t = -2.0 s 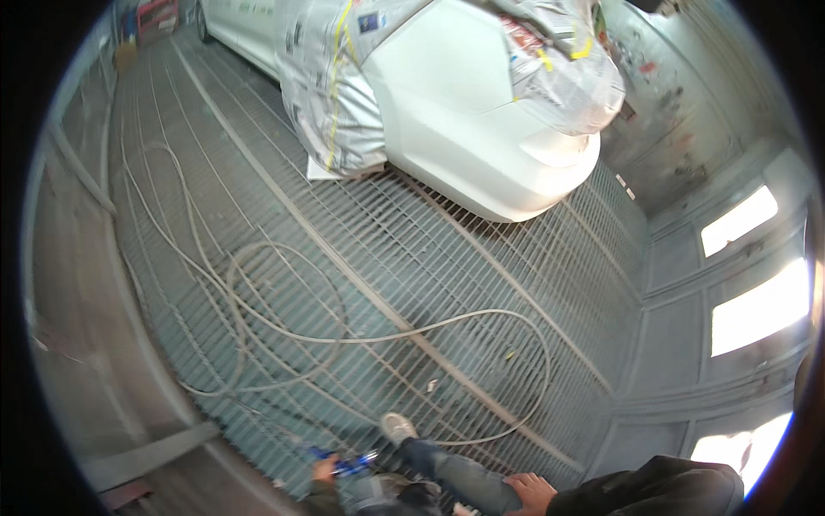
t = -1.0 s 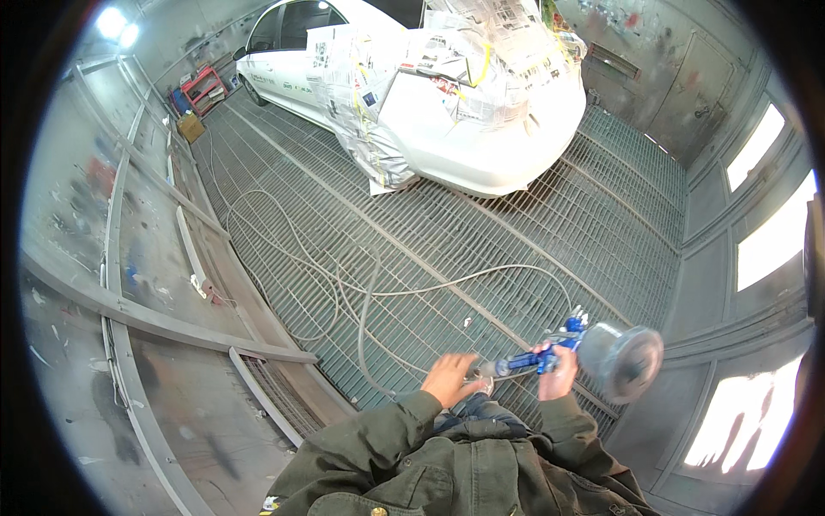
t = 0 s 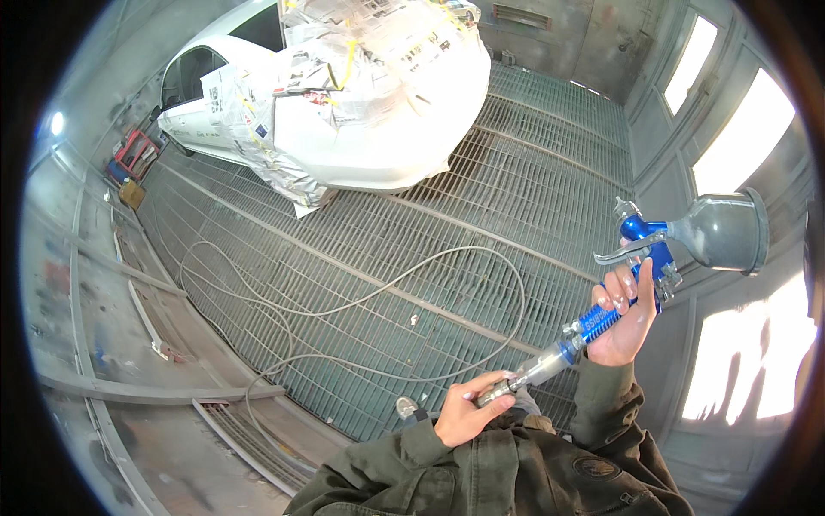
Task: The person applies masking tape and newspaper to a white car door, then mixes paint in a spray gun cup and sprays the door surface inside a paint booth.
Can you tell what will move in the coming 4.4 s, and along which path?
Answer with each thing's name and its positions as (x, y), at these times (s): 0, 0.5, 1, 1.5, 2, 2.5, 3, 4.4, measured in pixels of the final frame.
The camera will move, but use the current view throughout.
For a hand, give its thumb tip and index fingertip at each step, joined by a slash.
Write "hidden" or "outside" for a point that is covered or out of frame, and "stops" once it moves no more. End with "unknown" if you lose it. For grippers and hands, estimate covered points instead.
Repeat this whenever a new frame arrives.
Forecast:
blue spray gun with cup: (651, 253) (724, 195) (707, 161) (675, 153) (666, 115) (645, 64) (617, 55) (625, 55)
gray air hose: (380, 289) (419, 270) (438, 246) (439, 240) (434, 249) (434, 249) hidden hidden
gray metal booth door: (612, 49) (612, 49) (612, 49) (612, 49) (612, 49) (612, 49) (612, 49) (619, 21)
round gray spray cup lid: (755, 231) (776, 187) (715, 141) (685, 125) (672, 95) (659, 55) (619, 51) (639, 60)
left hand: (509, 398)/(510, 373) (644, 300)/(642, 301) (628, 206)/(620, 202) (588, 180)/(580, 178) (580, 185)/(574, 187) (627, 75)/(623, 72) (618, 56)/(618, 55) (618, 51)/(620, 51)
right hand: (651, 265)/(634, 246) (721, 206)/(710, 189) (700, 169)/(698, 164) (671, 157)/(673, 160) (664, 118)/(666, 120) (641, 65)/(638, 66) (630, 49)/(628, 47) (638, 48)/(638, 51)

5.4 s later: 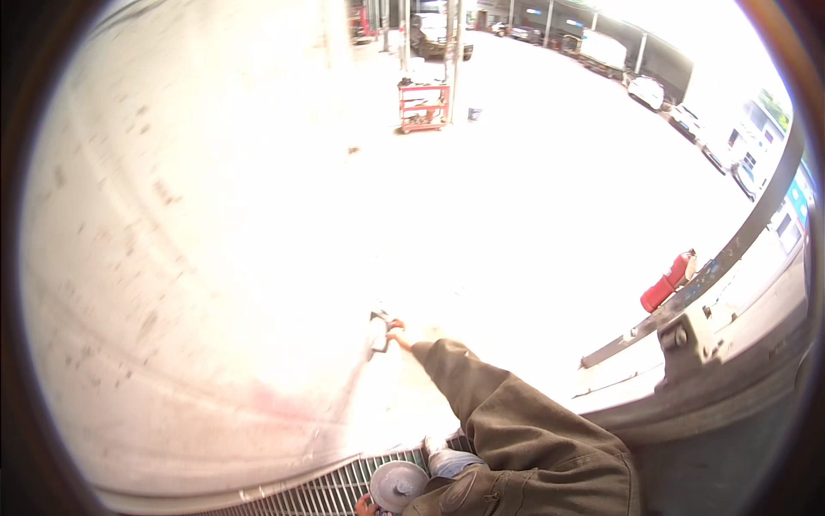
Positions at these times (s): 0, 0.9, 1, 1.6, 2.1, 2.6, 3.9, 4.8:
blue spray gun with cup: (383, 507) (392, 311) (387, 285) (346, 193) (320, 159) (250, 165) hidden (144, 165)
gray metal booth door: (206, 284) (254, 297) (254, 297) hidden hidden hidden hidden hidden
round gray spray cup lid: (398, 486) (378, 286) (375, 258) (360, 168) (323, 143) (242, 162) (159, 149) (132, 158)
left hand: (372, 492)/(370, 487) (395, 325)/(386, 312) (394, 299)/(385, 288) (353, 211)/(343, 199) (270, 204)/(266, 204) (224, 210)/(224, 213) (160, 149)/(161, 145) (135, 157)/(132, 156)
right hand: (382, 330)/(386, 321) (412, 319)/(407, 309) (404, 301)/(402, 286) (343, 205)/(343, 201) (317, 166)/(319, 163) (248, 168)/(249, 167) (178, 167)/(178, 169) (142, 168)/(142, 168)

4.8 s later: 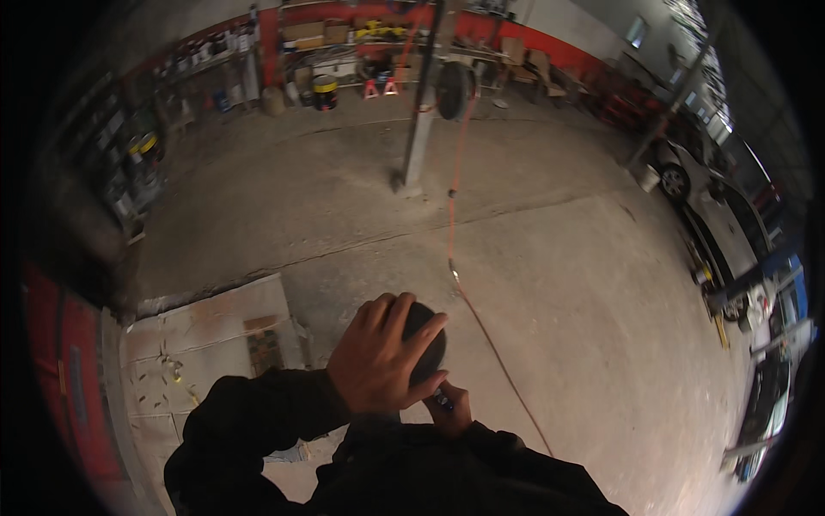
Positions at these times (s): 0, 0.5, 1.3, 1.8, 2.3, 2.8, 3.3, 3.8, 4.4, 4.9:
blue spray gun with cup: (440, 393) (359, 188) (249, 101) (227, 83) (214, 72) (218, 62) (229, 48) (234, 44) stops
round gray spray cup lid: (415, 342) (313, 120) (203, 83) (183, 90) (175, 88) (189, 77) (201, 75) stops
left hand: (437, 375)/(439, 317) (324, 137)/(333, 107) (191, 80)/(198, 83) (173, 92)/(181, 89) (165, 91)/(172, 88) (183, 77)/(188, 77) (197, 74)/(198, 77) stops
right hand: (419, 394)/(424, 372) (345, 192)/(345, 180) (252, 103)/(249, 101) (227, 87)/(227, 87) (213, 77)/(214, 76) (214, 66)/(219, 65) (223, 54)/(229, 51) (226, 50)/(232, 47) stops

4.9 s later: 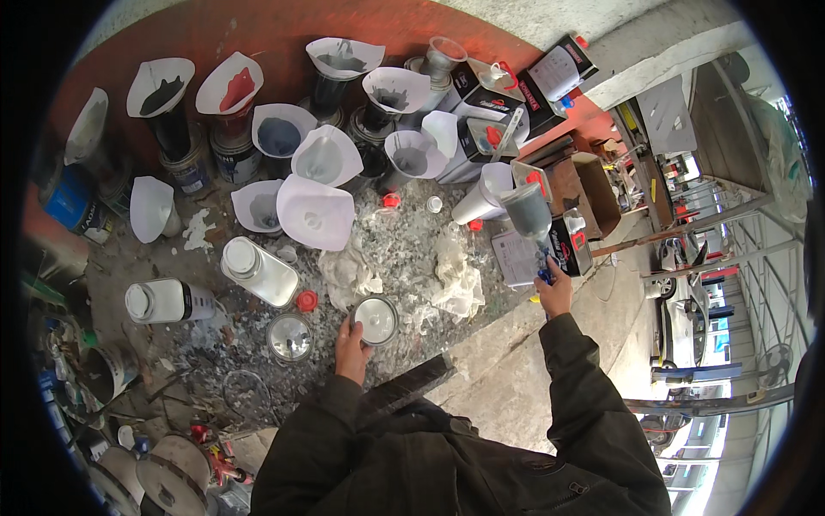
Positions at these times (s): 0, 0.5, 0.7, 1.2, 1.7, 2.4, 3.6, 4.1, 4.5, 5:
blue spray gun with cup: (536, 232) (542, 229) (543, 222) (546, 220) (563, 208) (560, 183) (561, 179) (560, 179) (555, 184) (587, 176)
round gray spray cup lid: (374, 320) (374, 320) (372, 321) (373, 321) (373, 320) (379, 325) (398, 321) (415, 306) stops
left hand: (356, 323)/(356, 312) (359, 324)/(359, 312) (360, 324)/(359, 313) (361, 325)/(361, 314) (360, 325)/(360, 313) (369, 328)/(367, 314) (383, 327)/(378, 314) (383, 311)/(370, 299) (353, 359)/(336, 344) (348, 428)/(332, 410)
right hand: (535, 281)/(545, 257) (544, 276)/(554, 253) (548, 272)/(557, 247) (553, 270)/(562, 245) (574, 253)/(577, 224) (591, 225)/(577, 194) (593, 221)/(581, 191) (585, 222)/(579, 195) (572, 229)/(569, 201) (590, 221)/(600, 200)

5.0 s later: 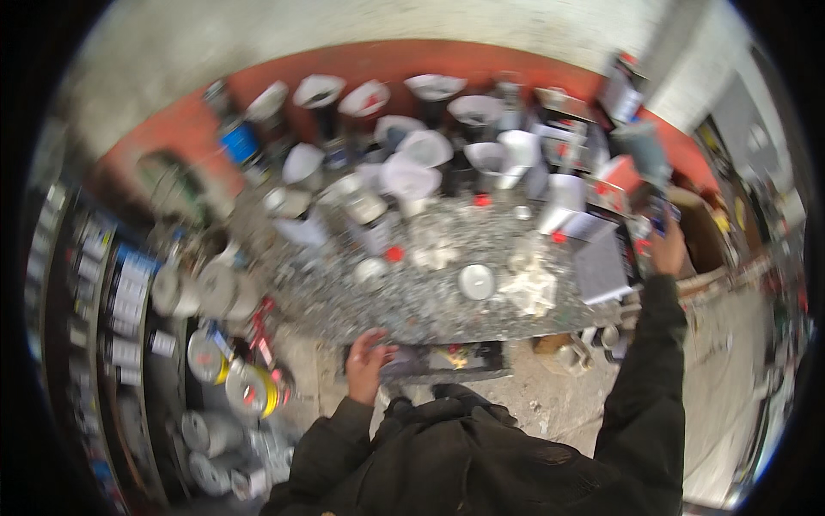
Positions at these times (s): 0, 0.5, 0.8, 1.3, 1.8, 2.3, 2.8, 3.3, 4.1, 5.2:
blue spray gun with cup: (650, 183) (438, 299) (300, 335) (305, 272) (308, 290) stops
Aosheng metal can with blue and white label: (298, 217) (298, 217) (298, 217) (298, 217) (298, 217) (300, 205) (380, 260) (416, 309) (438, 340) (407, 336)
small white can cap: (276, 200) (276, 200) (276, 200) (276, 200) (276, 200) (281, 195) (348, 305) (389, 340) hidden hidden
left hand: (378, 349)/(374, 333) (406, 414)/(405, 396) (386, 408)/(366, 391) (326, 382)/(314, 365) (330, 381)/(317, 367) (337, 404)/(315, 394) (303, 370)/(288, 359) (388, 363)/(394, 336) (415, 371)/(410, 361) (378, 351)/(359, 353)
right hand: (651, 224)/(660, 202) (449, 341)/(451, 344) (334, 367)/(336, 347) (314, 340)/(332, 308) (323, 251)/(335, 220) (301, 223)/(314, 197) (407, 294)/(395, 261) (444, 341)/(424, 308) (450, 352)/(421, 325) (423, 352)/(398, 322)

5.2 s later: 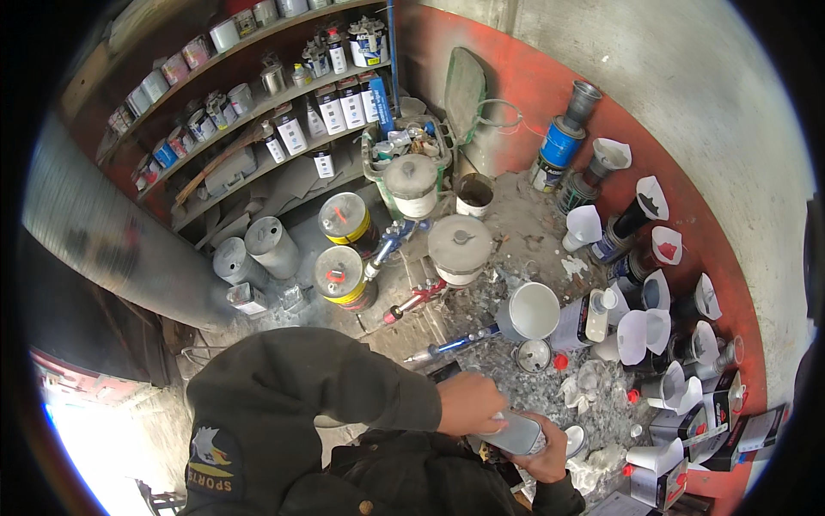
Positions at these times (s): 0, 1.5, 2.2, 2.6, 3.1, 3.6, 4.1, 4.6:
Aosheng metal can with blue and white label: (516, 433) (590, 365) (588, 338) (593, 341) (542, 398) (530, 407) (524, 411) (526, 414)
small white can cap: hidden (460, 373) (459, 359) (456, 356) (510, 364) (517, 385) (510, 391) (500, 388)
left hand: (499, 427)/(485, 410) (448, 393)/(446, 377) (444, 379)/(440, 364) (442, 374)/(440, 361) (491, 377)/(488, 364) (499, 392)/(503, 377) (482, 398)/(502, 378) (493, 389)/(482, 384)
right hand: (507, 452)/(523, 418) (583, 397)/(608, 365) (599, 376)/(613, 335) (593, 382)/(617, 342) (544, 432)/(567, 392) (524, 436)/(551, 401) (519, 440)/(545, 407) (514, 437)/(543, 406)

